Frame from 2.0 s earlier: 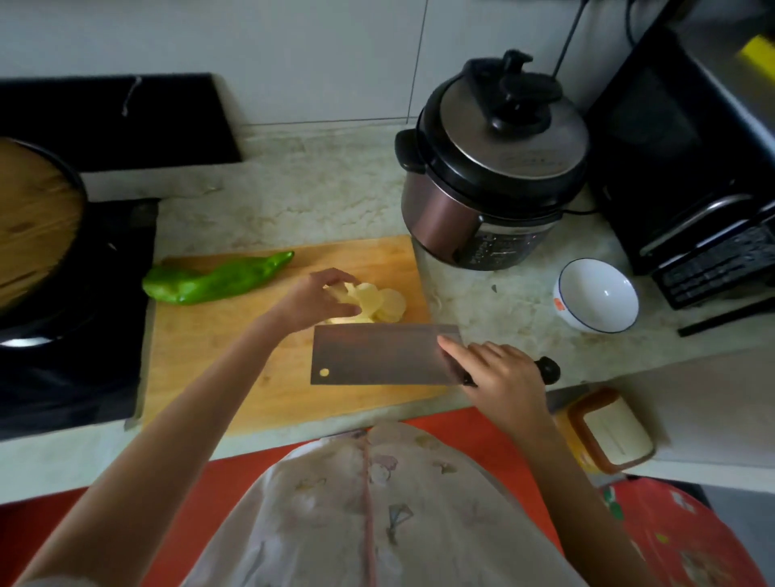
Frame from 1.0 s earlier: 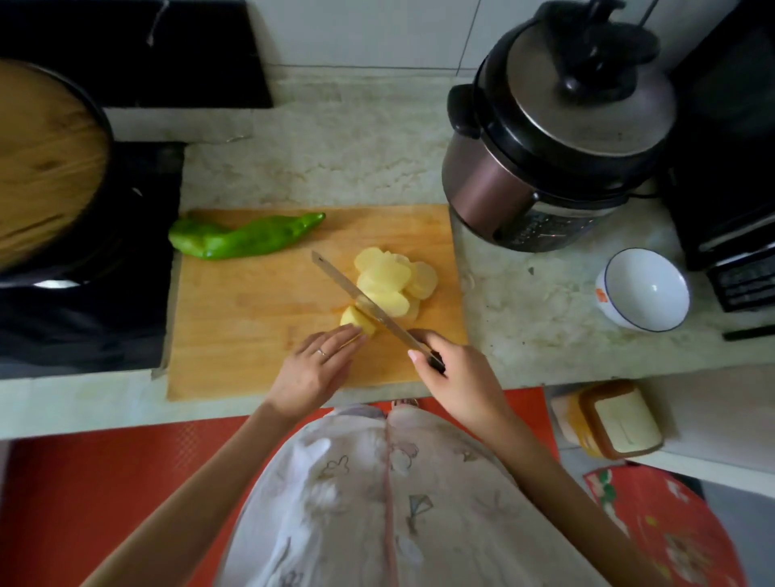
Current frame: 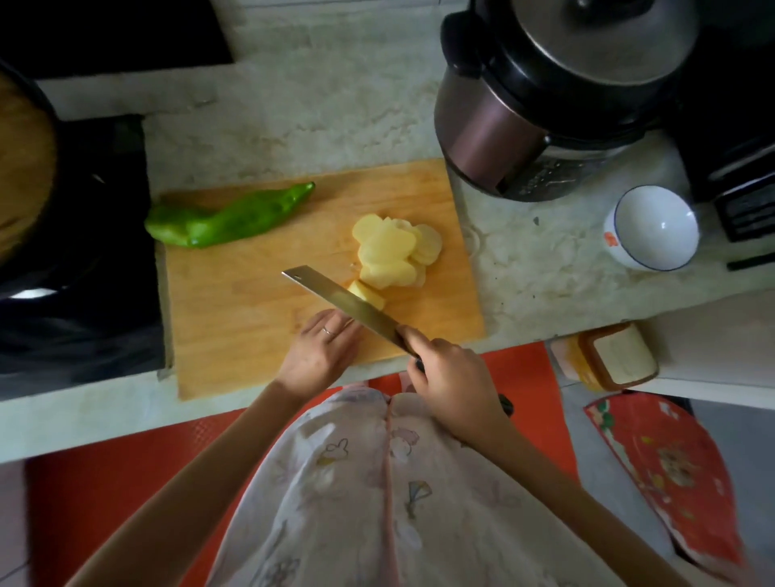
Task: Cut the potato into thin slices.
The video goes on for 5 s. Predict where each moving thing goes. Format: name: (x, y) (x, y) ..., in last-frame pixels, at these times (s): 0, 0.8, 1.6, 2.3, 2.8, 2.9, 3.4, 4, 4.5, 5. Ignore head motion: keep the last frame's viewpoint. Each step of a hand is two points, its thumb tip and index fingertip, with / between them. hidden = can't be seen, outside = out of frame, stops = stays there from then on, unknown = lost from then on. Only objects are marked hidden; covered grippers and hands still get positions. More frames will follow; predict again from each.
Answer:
steel cleaver with black handle: (361, 311) (357, 314) (356, 298) (355, 288) (357, 272) (359, 262) (413, 315) (477, 270) (457, 231) (402, 277)
left hand: (356, 330)/(362, 311) (346, 325)/(357, 316) (349, 316)/(365, 314) (346, 313)/(370, 308) (340, 327)/(362, 316) (321, 313)/(340, 302) (434, 313)/(447, 244) (378, 238)/(392, 223) (393, 257)/(389, 213) (374, 334)/(360, 300)
right hand: (414, 363)/(401, 337) (402, 351)/(392, 313) (402, 336)/(390, 316) (401, 328)/(405, 334) (400, 312)/(403, 323) (417, 308)/(407, 295) (472, 324)/(452, 287) (536, 295)/(521, 272) (498, 274)/(490, 263) (448, 306)/(443, 303)

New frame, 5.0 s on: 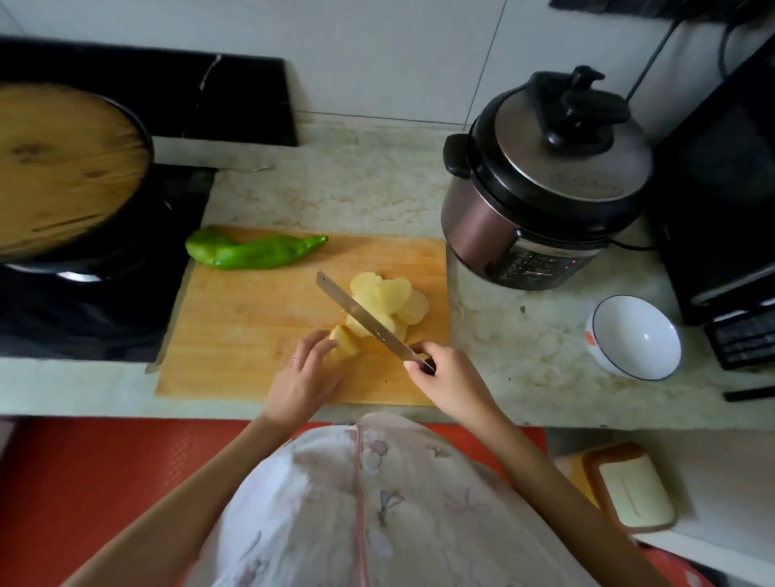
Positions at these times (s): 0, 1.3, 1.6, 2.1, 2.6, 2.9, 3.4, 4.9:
steel cleaver with black handle: (373, 324) (322, 354) (324, 352) (324, 354) (323, 358) (324, 358) (320, 351) (326, 331)
left hand: (340, 374)/(333, 339) (324, 369)/(325, 359) (324, 369)/(328, 356) (326, 373)/(330, 353) (322, 373)/(328, 362) (322, 372)/(329, 363) (322, 375)/(333, 356) (323, 375)/(337, 349)
right hand: (409, 359)/(407, 357) (361, 399)/(358, 373) (362, 403)/(359, 378) (365, 408)/(361, 381) (363, 420)/(363, 394) (361, 419)/(361, 392) (360, 392)/(357, 380) (365, 371)/(365, 379)

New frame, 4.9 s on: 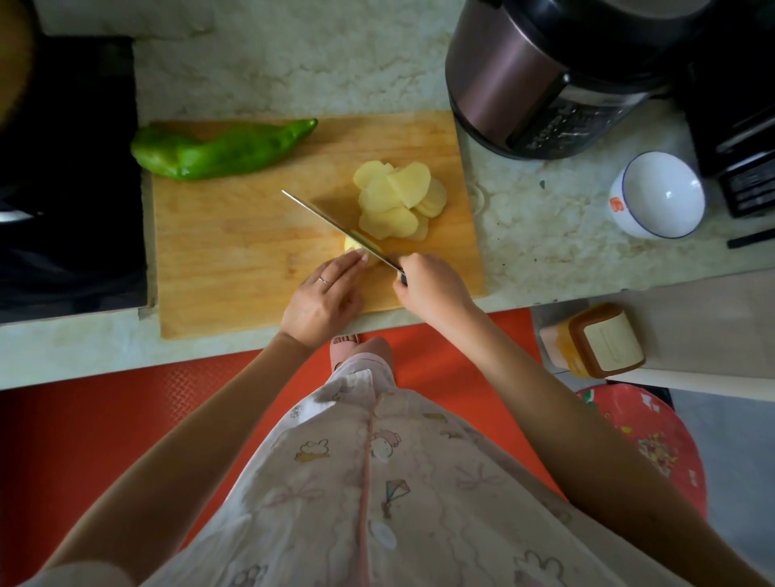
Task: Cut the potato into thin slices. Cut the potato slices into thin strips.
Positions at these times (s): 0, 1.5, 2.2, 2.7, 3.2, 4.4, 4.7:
steel cleaver with black handle: (349, 234) (447, 266) (480, 211) (410, 228) (394, 230) (378, 225) (370, 227)
left hand: (351, 283)/(364, 252) (404, 186)/(404, 144) (366, 263)/(367, 236) (363, 239)/(333, 244) (357, 263)/(346, 224) (357, 264)/(348, 236) (355, 263)/(346, 234)
right hand: (400, 272)/(403, 280) (515, 279)/(492, 244) (511, 280)/(511, 241) (447, 287)/(441, 278) (408, 272)/(409, 284) (395, 278)/(390, 273) (381, 281)/(383, 286)

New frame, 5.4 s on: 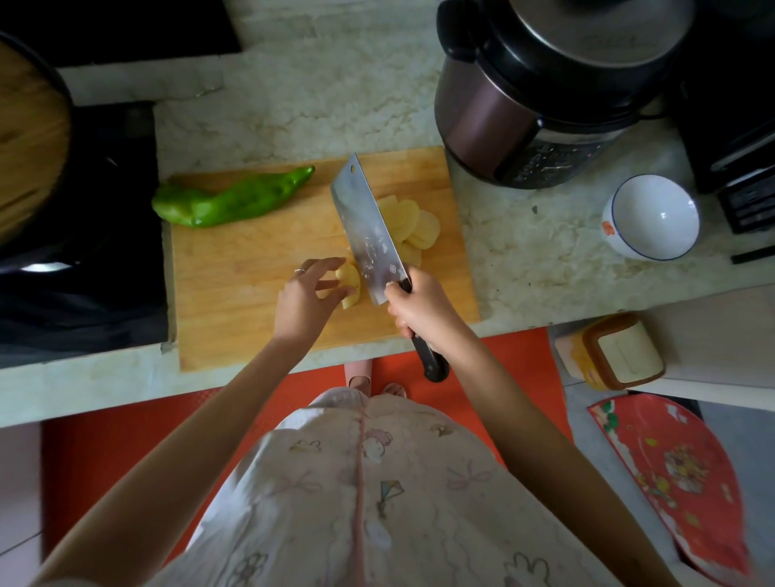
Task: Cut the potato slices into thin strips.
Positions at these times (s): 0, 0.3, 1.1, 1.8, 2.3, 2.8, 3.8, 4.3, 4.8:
steel cleaver with black handle: (373, 242) (371, 245) (366, 247) (360, 247) (358, 253) (335, 260) (356, 255) (373, 252) (348, 265)
peeled potato chunk: (348, 283) (348, 284) (348, 287) (347, 285) (346, 287) (333, 293) (330, 297) (332, 295) (337, 300)
left hand: (351, 293)/(345, 266) (352, 292)/(346, 267) (349, 291)/(344, 268) (348, 291)/(345, 266) (350, 291)/(344, 268) (337, 300)/(329, 276) (333, 303)/(321, 280) (336, 300)/(323, 277) (334, 297)/(333, 281)
right hand: (391, 287)/(388, 291) (389, 288)/(385, 291) (379, 286)/(378, 274) (376, 295)/(373, 294) (373, 304)/(377, 307) (359, 311)/(361, 312) (396, 296)/(390, 286) (387, 300)/(393, 316) (367, 313)/(363, 313)

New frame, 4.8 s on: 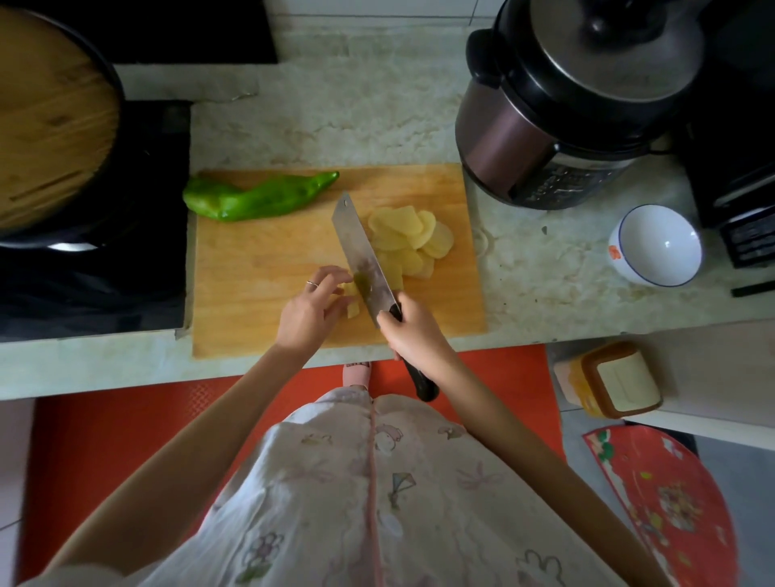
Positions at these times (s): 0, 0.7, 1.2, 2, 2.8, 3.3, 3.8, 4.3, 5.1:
steel cleaver with black handle: (367, 265) (364, 266) (366, 265) (359, 260) (358, 258) (358, 263) (350, 270) (352, 268) (417, 226)
peeled potato chunk: (351, 299) (348, 298) (350, 299) (350, 299) (351, 300) (349, 298) (349, 296) (347, 293) (337, 271)
left hand: (349, 296)/(349, 280) (348, 295)/(346, 280) (341, 291)/(345, 278) (344, 290)/(346, 277) (348, 293)/(341, 286) (346, 293)/(342, 295) (344, 293)/(341, 296) (339, 307)/(330, 291) (326, 285)/(322, 258)
right hand: (381, 313)/(377, 312) (386, 307)/(390, 313) (388, 303)/(389, 310) (376, 304)/(377, 303) (374, 310)/(373, 307) (369, 313)/(366, 303) (362, 324)/(362, 321) (363, 320)/(362, 320) (432, 286)/(423, 278)

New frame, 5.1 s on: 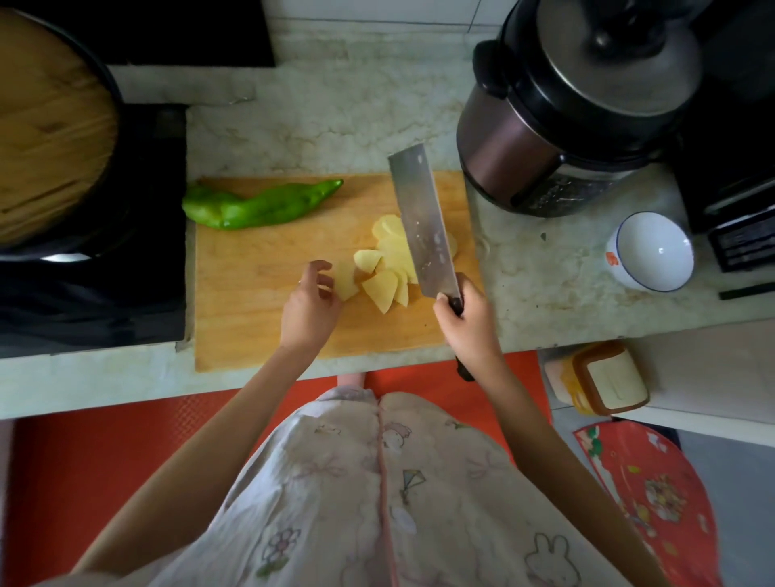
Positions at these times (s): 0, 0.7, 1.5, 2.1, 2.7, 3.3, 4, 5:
steel cleaver with black handle: (427, 236) (460, 250) (483, 229) (500, 229) (510, 228) (501, 217) (451, 224) (386, 280)
stack of thin potato slices: (391, 235) (391, 235) (391, 235) (414, 238) (420, 228) (417, 230) (324, 255) (308, 298)
left hand: (332, 294)/(328, 267) (380, 302)/(373, 264) (367, 281)/(356, 260) (395, 218)/(402, 224) (419, 248)/(429, 218) (420, 225)/(431, 213) (322, 275)/(333, 244) (307, 322)/(293, 285)
right hand: (442, 296)/(435, 288) (455, 307)/(452, 306) (479, 286)/(476, 285) (491, 280)/(491, 281) (499, 280)/(499, 284) (491, 270)/(492, 272) (457, 274)/(455, 276) (406, 323)/(415, 337)

